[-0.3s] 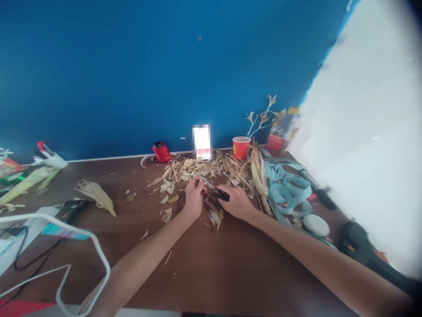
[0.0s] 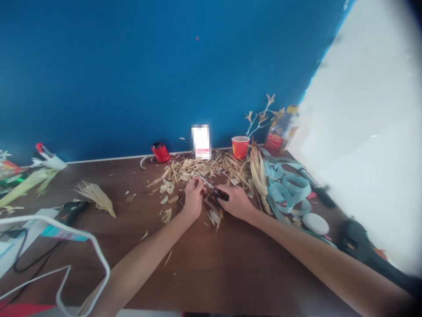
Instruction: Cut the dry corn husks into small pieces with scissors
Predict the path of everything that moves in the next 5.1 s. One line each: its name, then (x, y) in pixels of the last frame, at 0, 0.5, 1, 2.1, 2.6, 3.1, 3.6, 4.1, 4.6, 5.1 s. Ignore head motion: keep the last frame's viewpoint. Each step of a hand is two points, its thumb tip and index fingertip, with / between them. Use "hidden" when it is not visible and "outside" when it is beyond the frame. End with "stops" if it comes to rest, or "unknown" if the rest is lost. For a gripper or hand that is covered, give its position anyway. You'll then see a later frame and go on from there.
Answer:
black-handled scissors: (215, 190) (216, 190) (217, 187) (219, 187) (218, 186) (219, 185) (223, 182) (220, 185) (224, 182) (223, 181)
small corn husk piece: (199, 180) (200, 179) (202, 179) (204, 183) (205, 182) (208, 182) (215, 186) (210, 183) (216, 187) (217, 186)
left hand: (204, 179)/(203, 183) (204, 180)/(203, 182) (204, 180)/(205, 179) (207, 180)/(208, 182) (207, 181)/(208, 181) (211, 183)/(206, 180) (217, 187)/(213, 183) (210, 181)/(213, 185) (218, 187)/(219, 188) (217, 187)/(221, 186)
right hand: (219, 198)/(213, 192) (220, 197)/(214, 190) (220, 195)/(216, 187) (221, 194)/(217, 187) (221, 193)/(218, 187) (223, 192)/(219, 183) (221, 188)/(221, 174) (223, 192)/(218, 183) (225, 190)/(223, 173) (226, 189)/(224, 171)

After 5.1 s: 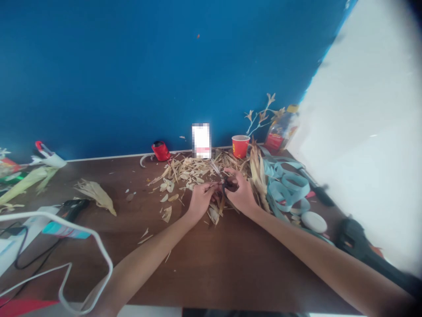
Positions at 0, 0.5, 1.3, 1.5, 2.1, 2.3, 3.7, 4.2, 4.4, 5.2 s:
black-handled scissors: (223, 180) (221, 183) (223, 182) (223, 180) (219, 184) (217, 185) (215, 188) (216, 189) (215, 189) (220, 187)
small corn husk piece: (217, 184) (215, 183) (216, 180) (212, 179) (207, 179) (206, 179) (201, 179) (200, 180) (200, 180) (204, 183)
left hand: (217, 185)/(221, 185) (217, 186)/(218, 188) (213, 182)/(216, 182) (211, 181)/(215, 180) (207, 178)/(212, 184) (207, 178)/(210, 184) (206, 179)/(207, 186) (204, 182)/(204, 188) (203, 182)/(202, 190) (207, 184)/(203, 188)
right hand: (225, 188)/(224, 170) (225, 192)/(222, 174) (224, 189)/(222, 175) (225, 188)/(223, 175) (222, 192)/(218, 183) (222, 193)/(217, 185) (221, 195)/(214, 187) (222, 196)/(213, 188) (222, 197)/(213, 189) (228, 193)/(222, 193)

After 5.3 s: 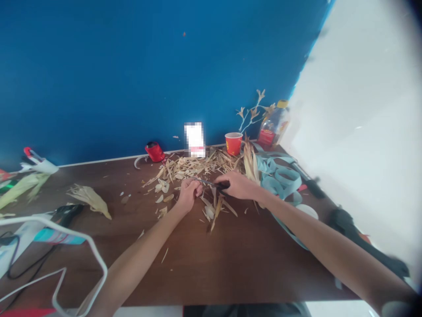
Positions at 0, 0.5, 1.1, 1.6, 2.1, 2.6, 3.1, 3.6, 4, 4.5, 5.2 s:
black-handled scissors: (214, 185) (219, 181) (219, 177) (219, 179) (215, 181) (212, 186) (212, 186) (212, 187) (212, 186) (212, 186) (216, 181)
small corn husk piece: (198, 182) (201, 181) (206, 181) (212, 183) (199, 178) (197, 178) (197, 177) (197, 177) (197, 176) (196, 176) (203, 177)
left hand: (200, 182)/(197, 187) (204, 182)/(201, 190) (208, 180)/(210, 184) (214, 187)/(215, 192) (200, 178)/(201, 185) (198, 177)/(198, 182) (198, 178)/(199, 183) (199, 176)/(200, 182) (199, 176)/(199, 181) (200, 177)/(200, 183) (202, 177)/(208, 178)
right hand: (222, 190)/(215, 190) (228, 185)/(220, 185) (220, 182)/(213, 172) (219, 184)/(212, 172) (217, 189)/(211, 181) (216, 193)/(209, 188) (217, 193)/(210, 190) (216, 191)/(210, 189) (216, 193)/(209, 186) (217, 193)/(210, 186) (218, 187)/(213, 178)

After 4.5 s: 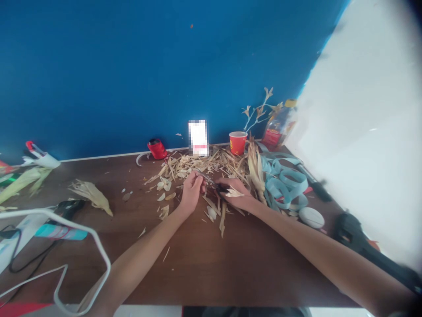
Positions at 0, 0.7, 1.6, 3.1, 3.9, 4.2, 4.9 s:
black-handled scissors: (215, 186) (220, 180) (222, 179) (217, 184) (217, 184) (218, 183) (217, 187)
small corn husk piece: (199, 175) (206, 176) (215, 182) (206, 177) stops
left hand: (203, 176)/(203, 182) (205, 176)/(211, 177) (214, 184)/(216, 184) (208, 177)/(208, 179) (207, 177)/(207, 180) (202, 178)/(203, 184) (203, 178)/(203, 184)
right hand: (220, 193)/(213, 186) (221, 187)/(216, 178) (223, 186)/(218, 174) (221, 190)/(213, 182) (222, 191)/(213, 184) (222, 188)/(215, 180) (220, 192)/(212, 186)

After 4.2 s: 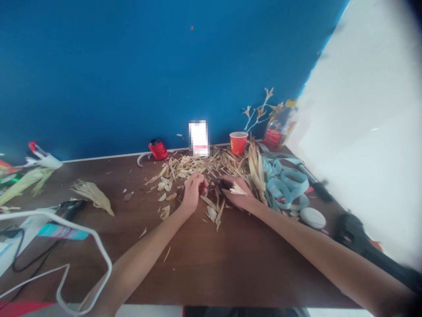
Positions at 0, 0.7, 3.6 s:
black-handled scissors: (219, 183) (217, 187) (231, 170)
whole dry corn husk: (96, 195) (96, 195) (212, 166)
left hand: (203, 178)/(204, 185) (204, 178)/(204, 184) (201, 180)/(201, 176)
right hand: (223, 189)/(215, 180) (221, 193)/(213, 186) (222, 174)/(225, 164)

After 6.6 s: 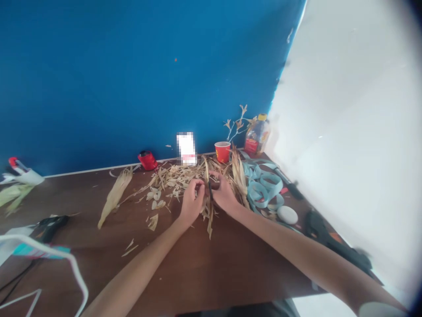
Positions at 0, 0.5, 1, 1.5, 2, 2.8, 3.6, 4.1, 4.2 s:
black-handled scissors: (210, 183) (209, 184) (212, 184) (214, 184) (211, 185) (219, 179) (223, 192) stops
long corn husk strip: (206, 173) (202, 178) (206, 183) (208, 184) (197, 180) (195, 179) (202, 179) stops
left hand: (204, 187)/(205, 187) (200, 186)/(200, 184) (203, 186)/(203, 185) (202, 188)/(205, 187) (199, 187)/(196, 179) (200, 188)/(194, 175) (206, 193)/(201, 175) stops
right hand: (207, 190)/(208, 173) (208, 191)/(209, 173) (212, 189)/(214, 174) (212, 188)/(215, 173) (208, 190)/(208, 183) (212, 184)/(212, 182) (224, 202)/(225, 200) (226, 199)/(226, 199) (227, 200)/(227, 199)

